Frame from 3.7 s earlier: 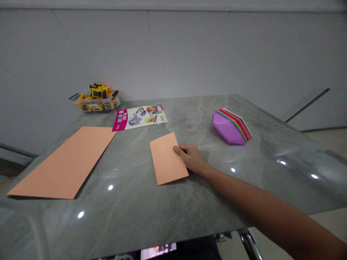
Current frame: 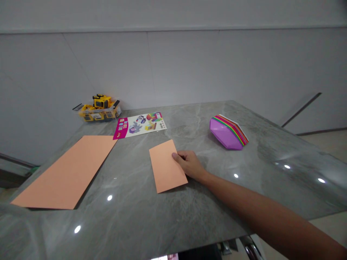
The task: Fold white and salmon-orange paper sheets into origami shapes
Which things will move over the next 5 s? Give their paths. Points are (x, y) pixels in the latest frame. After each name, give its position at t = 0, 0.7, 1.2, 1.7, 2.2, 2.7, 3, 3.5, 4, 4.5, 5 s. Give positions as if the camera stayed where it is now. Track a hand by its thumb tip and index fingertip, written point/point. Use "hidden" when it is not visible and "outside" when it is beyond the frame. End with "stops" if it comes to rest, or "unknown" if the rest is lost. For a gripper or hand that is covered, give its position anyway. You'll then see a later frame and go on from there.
small folded salmon-orange paper: (168, 166) (168, 166) (169, 158) (166, 176) (172, 173) (180, 156) (183, 151) (169, 173) (163, 173) (167, 171) (165, 176)
right hand: (173, 154)/(179, 165) (173, 155)/(180, 165) (176, 148)/(172, 151) (167, 165)/(163, 164) (171, 153)/(169, 156) (184, 141)/(182, 142) (185, 140)/(184, 140) (171, 158)/(171, 150) (166, 163)/(164, 155) (169, 161)/(166, 158) (166, 166)/(163, 163)

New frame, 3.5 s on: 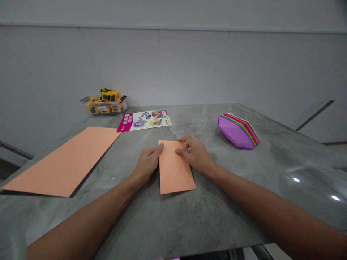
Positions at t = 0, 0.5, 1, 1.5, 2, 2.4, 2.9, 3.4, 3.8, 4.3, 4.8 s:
left hand: (165, 147)/(169, 157) (154, 143)/(155, 155) (160, 146)/(161, 149) (152, 145)/(151, 153) (157, 145)/(158, 152) (162, 148)/(168, 149) (159, 144)/(166, 147) (166, 162)/(171, 156) (167, 164)/(165, 151) (168, 166)/(166, 150) (167, 168)/(165, 150)
right hand: (178, 150)/(177, 143) (173, 153)/(170, 146) (175, 153)/(172, 150) (173, 157)/(169, 155) (175, 153)/(172, 150) (178, 153)/(169, 142) (178, 165)/(156, 150) (182, 153)/(172, 144) (180, 153)/(170, 149) (180, 154)/(174, 157) (184, 165)/(168, 151)

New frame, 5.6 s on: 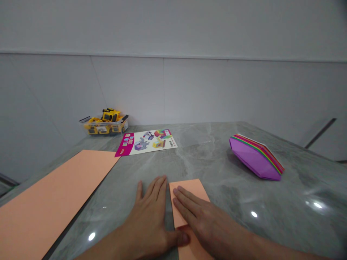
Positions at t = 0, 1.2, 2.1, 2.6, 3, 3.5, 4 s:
left hand: (187, 240)/(170, 182) (186, 249)/(169, 181) (186, 246)/(170, 182) (188, 250)/(175, 185) (184, 245)/(170, 184) unknown
right hand: (193, 222)/(173, 200) (196, 224)/(173, 202) (192, 230)/(172, 200) (187, 232)/(170, 198) (185, 235)/(172, 201) (185, 235)/(171, 199) (189, 232)/(172, 199)

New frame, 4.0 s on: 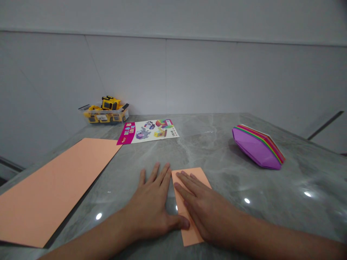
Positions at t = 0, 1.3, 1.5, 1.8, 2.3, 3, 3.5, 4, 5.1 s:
small folded salmon-orange paper: (195, 204) (185, 180) (188, 174) (186, 175) (187, 179) (211, 230) (207, 226) (205, 226) (188, 192)
left hand: (188, 227)/(174, 169) (171, 166)/(175, 176) (178, 175)/(178, 192) (169, 167)/(177, 182) (174, 173)/(176, 184) (199, 219)/(185, 233) (198, 213)/(183, 227) (194, 207)/(174, 224) (177, 176)/(177, 195)
right hand: (190, 212)/(174, 184) (188, 180)/(180, 175) (190, 176)/(184, 169) (189, 177)/(181, 169) (190, 179)/(180, 170) (205, 201)/(200, 199) (198, 202)/(201, 200) (191, 195)/(205, 200) (188, 186)/(180, 168)

